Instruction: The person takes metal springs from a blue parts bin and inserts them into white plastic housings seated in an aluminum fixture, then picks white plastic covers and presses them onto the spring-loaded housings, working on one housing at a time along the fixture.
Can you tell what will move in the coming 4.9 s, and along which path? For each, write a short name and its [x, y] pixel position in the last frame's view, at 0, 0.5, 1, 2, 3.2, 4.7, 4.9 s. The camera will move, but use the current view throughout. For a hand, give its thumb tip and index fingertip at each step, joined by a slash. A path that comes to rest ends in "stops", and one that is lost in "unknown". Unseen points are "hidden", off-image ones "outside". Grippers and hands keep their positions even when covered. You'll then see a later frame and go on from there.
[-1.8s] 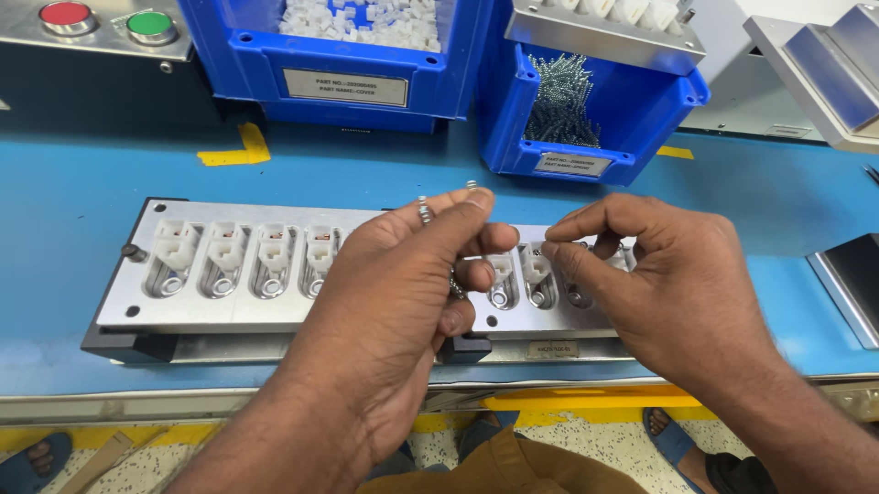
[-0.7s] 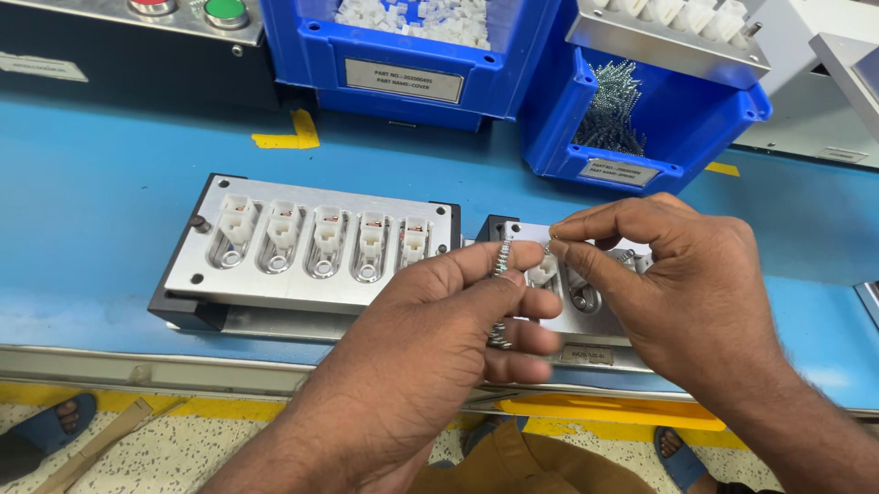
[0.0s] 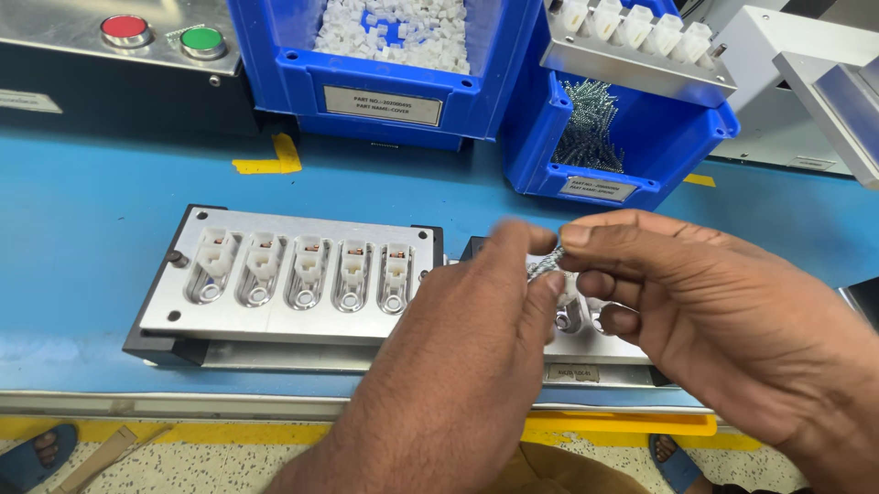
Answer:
first bunch of metal springs: [536, 272] [563, 230] [593, 153] [616, 95] [600, 115] [569, 206] [577, 222]
metal spring: [552, 257] [654, 122] [738, 10] [708, 40] hidden hidden hidden
left hand: [545, 283]/[534, 292] [536, 240]/[572, 290] [578, 167]/[601, 212] [622, 102]/[618, 141] [576, 99]/[602, 161] [570, 174]/[541, 153] [599, 180]/[572, 149]
right hand: [590, 230]/[570, 245] [791, 122]/[791, 111] [728, 41]/[731, 27] [675, 38]/[678, 26] [667, 35]/[665, 32] [644, 33]/[635, 39] [647, 38]/[641, 38]

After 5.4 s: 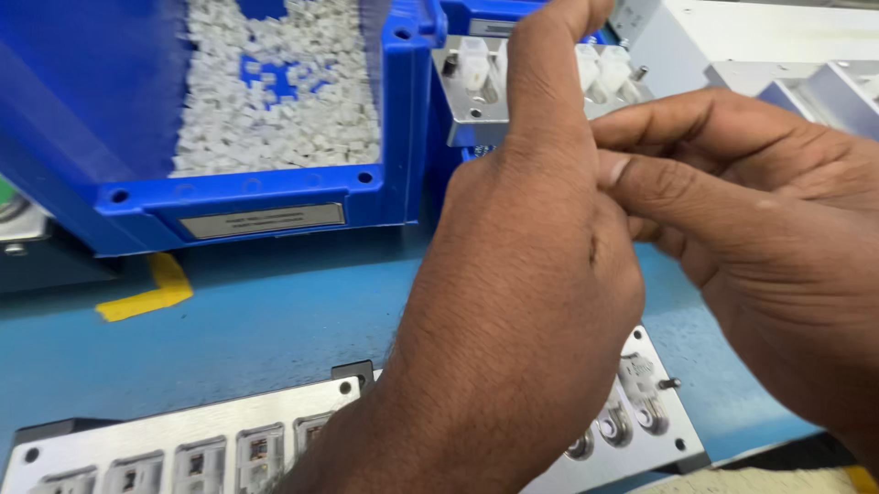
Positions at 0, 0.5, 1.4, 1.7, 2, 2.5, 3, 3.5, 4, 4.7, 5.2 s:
first bunch of metal springs: [532, 246] [534, 177] [549, 186] [511, 176] [506, 171] [489, 158] [484, 126] hidden hidden hidden hidden
metal spring: hidden hidden [592, 172] [657, 94] [542, 21] [526, 38] [519, 35] stops
metal spring: hidden hidden hidden hidden hidden hidden [489, 115] [479, 163] [504, 21] [478, 36] [478, 36]
metal spring: hidden hidden hidden hidden hidden hidden hidden [455, 142] [424, 141] [445, 151] [471, 346]
left hand: [582, 197]/[565, 28] [560, 196]/[536, 125] [544, 210]/[555, 208] [513, 201]/[519, 215] [510, 195]/[515, 209] [494, 182]/[503, 195] [479, 139]/[514, 157] [459, 154]/[497, 176] [429, 156]/[465, 167] [446, 182]/[467, 191] [475, 399]/[461, 412]
right hand: [621, 169]/[590, 146] [592, 159]/[576, 141] [612, 185]/[600, 179] [673, 99]/[654, 89] [566, 10]/[583, 1] [549, 39]/[544, 33] [524, 141]/[523, 111] [507, 107]/[509, 102] [522, 23]/[520, 26] [531, 15]/outside [507, 346]/[487, 326]

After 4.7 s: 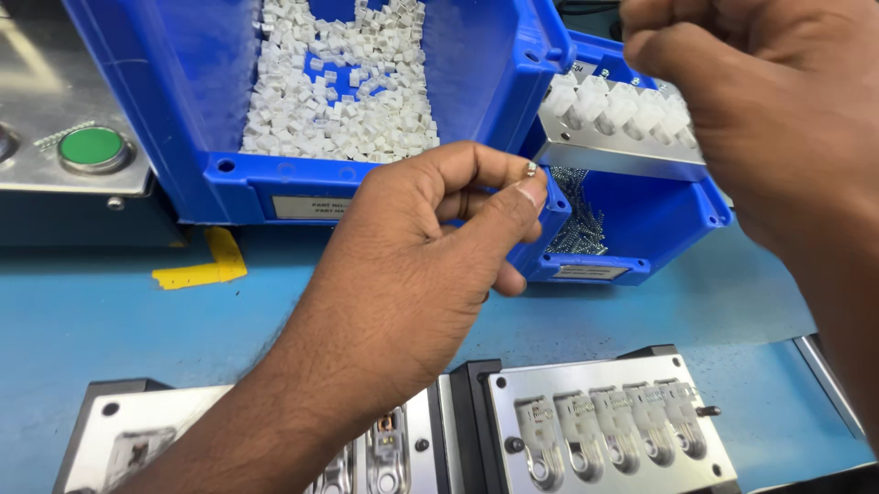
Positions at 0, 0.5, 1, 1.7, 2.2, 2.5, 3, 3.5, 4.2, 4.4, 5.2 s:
metal spring: [530, 170] [529, 355] outside [458, 376] [441, 395] [427, 382] hidden hidden hidden hidden hidden
second bunch of metal springs: hidden hidden hidden hidden hidden hidden hidden hidden [529, 195] [536, 197] [308, 380]
left hand: [534, 198]/[539, 210] [544, 404]/[522, 417] outside outside/[258, 483] [317, 472]/[346, 456] [368, 417]/[377, 411] [390, 411]/[400, 404] [514, 446]/[494, 428] [642, 464]/[597, 442] [637, 463]/[599, 449] [254, 350]/[324, 351]
right hand: [621, 62]/[608, 44] [558, 359]/[532, 340] outside/[492, 482] [459, 393]/[477, 383] [453, 421]/[463, 401] [441, 407]/[449, 387] [550, 313]/[535, 286] [531, 219]/[537, 213] [542, 195]/[534, 190] [557, 203]/[550, 192] [387, 368]/[378, 331]

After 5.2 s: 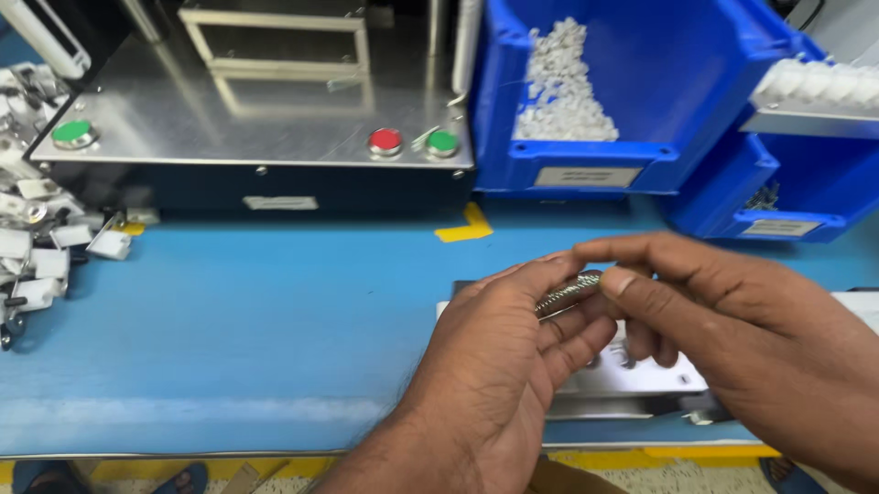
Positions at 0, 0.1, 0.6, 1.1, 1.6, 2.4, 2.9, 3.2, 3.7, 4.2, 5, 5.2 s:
second bunch of metal springs: [569, 292] [550, 302] [564, 265] [606, 258] [622, 276] [594, 318] [595, 315] [551, 296] [543, 303] [531, 249] [477, 277] [475, 279]
metal spring: hidden hidden hidden hidden hidden hidden [658, 294] [614, 270] [608, 292] [602, 232] [537, 259] [535, 264]
metal spring: hidden hidden hidden hidden hidden hidden hidden hidden hidden [674, 273] [622, 292] [624, 300]
left hand: [565, 253]/[595, 263] [542, 274]/[569, 281] [578, 277]/[589, 274] [588, 261]/[615, 296] [603, 276]/[630, 289] [631, 334]/[635, 355] [632, 322]/[628, 323] [598, 299]/[603, 327] [589, 298]/[613, 337] [590, 253]/[597, 299] [525, 277]/[557, 304] [520, 280]/[551, 308]
right hand: [625, 287]/[599, 270] [601, 290]/[590, 280] [603, 262]/[601, 253] [635, 280]/[630, 258] [658, 278]/[628, 289] [680, 321]/[672, 300] [670, 304]/[651, 325] [662, 299]/[629, 306] [633, 332]/[634, 310] [712, 280]/[740, 267] [647, 304]/[667, 264] [619, 299]/[641, 272]

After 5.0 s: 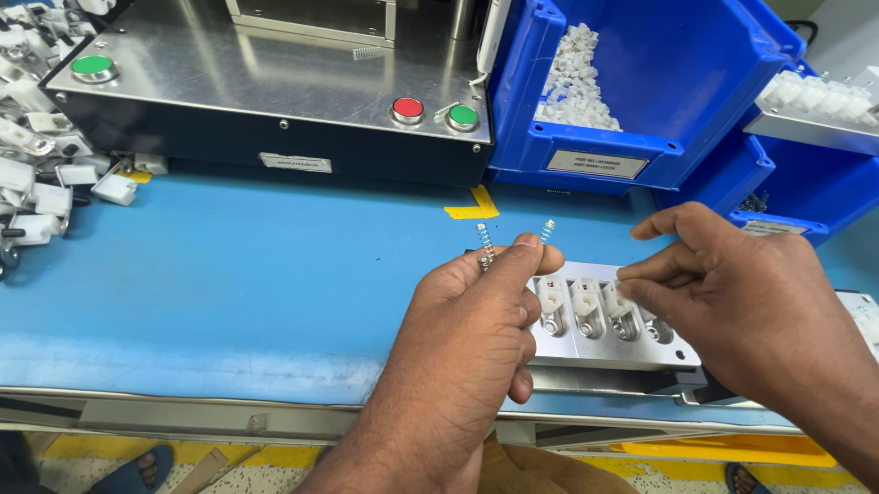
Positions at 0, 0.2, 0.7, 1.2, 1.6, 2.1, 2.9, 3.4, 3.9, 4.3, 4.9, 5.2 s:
second bunch of metal springs: [486, 246] [483, 248] [554, 304] [535, 283] [541, 281] [549, 288] [493, 288] [520, 302] [546, 283] [551, 273] [487, 251] [493, 262]
metal spring: [547, 232] [544, 236] [617, 299] [592, 281] [590, 281] hidden hidden hidden hidden hidden hidden hidden
metal spring: hidden hidden hidden hidden hidden hidden hidden hidden hidden [566, 268] [533, 264] [522, 277]
left hand: [535, 246]/[560, 279] [530, 249]/[554, 283] [601, 299]/[614, 344] [540, 302]/[554, 313] [547, 303]/[557, 317] [568, 299]/[582, 314] [497, 310]/[499, 294] [523, 326]/[525, 310] [541, 300]/[540, 317] [525, 259]/[548, 321] [466, 246]/[493, 292] [473, 258]/[499, 304]
right hand: [641, 293]/[662, 256] [616, 285]/[639, 260] [651, 317]/[643, 298] [607, 295]/[610, 282] [608, 292]/[610, 283] [602, 292]/[595, 279] [573, 281]/[573, 271] [560, 290]/[554, 279] [578, 276]/[573, 282] [595, 300]/[608, 276] [556, 269]/[557, 249] [545, 286]/[545, 269]

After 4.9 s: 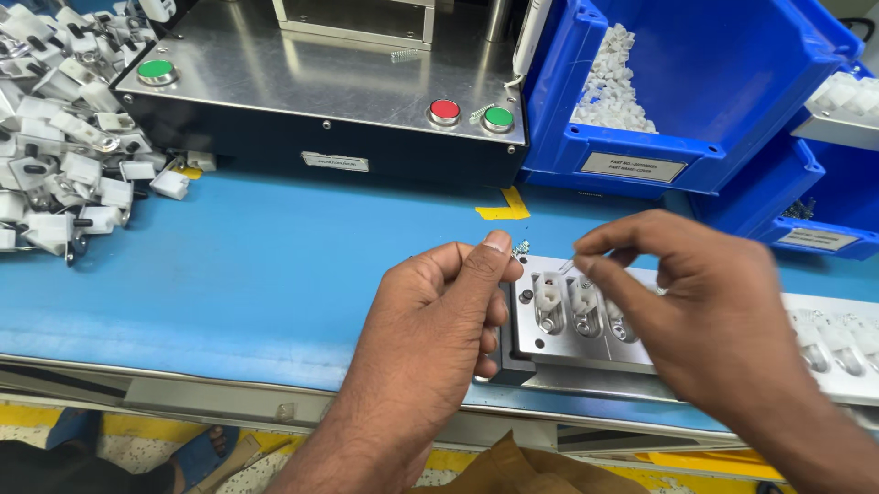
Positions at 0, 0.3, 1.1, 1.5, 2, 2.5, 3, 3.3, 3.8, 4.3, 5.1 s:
metal spring: [566, 266] [554, 279] hidden hidden [553, 280] stops
handful of white plastic covers: hidden hidden hidden hidden hidden [592, 123] [707, 144] [748, 284] [647, 261] [639, 270] [640, 384]
white plastic cover: hidden hidden hidden hidden hidden hidden hidden hidden hidden [741, 159] [687, 295]
left hand: [500, 246]/[525, 292] [507, 258]/[531, 305] [616, 275]/[616, 356] [608, 266]/[597, 317] [481, 256]/[497, 294] [541, 231]/[540, 274] [612, 158]/[691, 175] [706, 201]/[783, 187] [646, 200]/[687, 189] [644, 208]/[678, 219] [662, 314]/[688, 359]
right hand: [588, 271]/[590, 252] [576, 289]/[576, 272] [762, 238]/[760, 213] [737, 50]/[731, 31] [578, 144]/[581, 119] [583, 103]/[588, 120] [667, 101]/[652, 126] [778, 199]/[747, 201] [724, 165]/[660, 175] [755, 176]/[738, 157] [724, 320]/[709, 310]

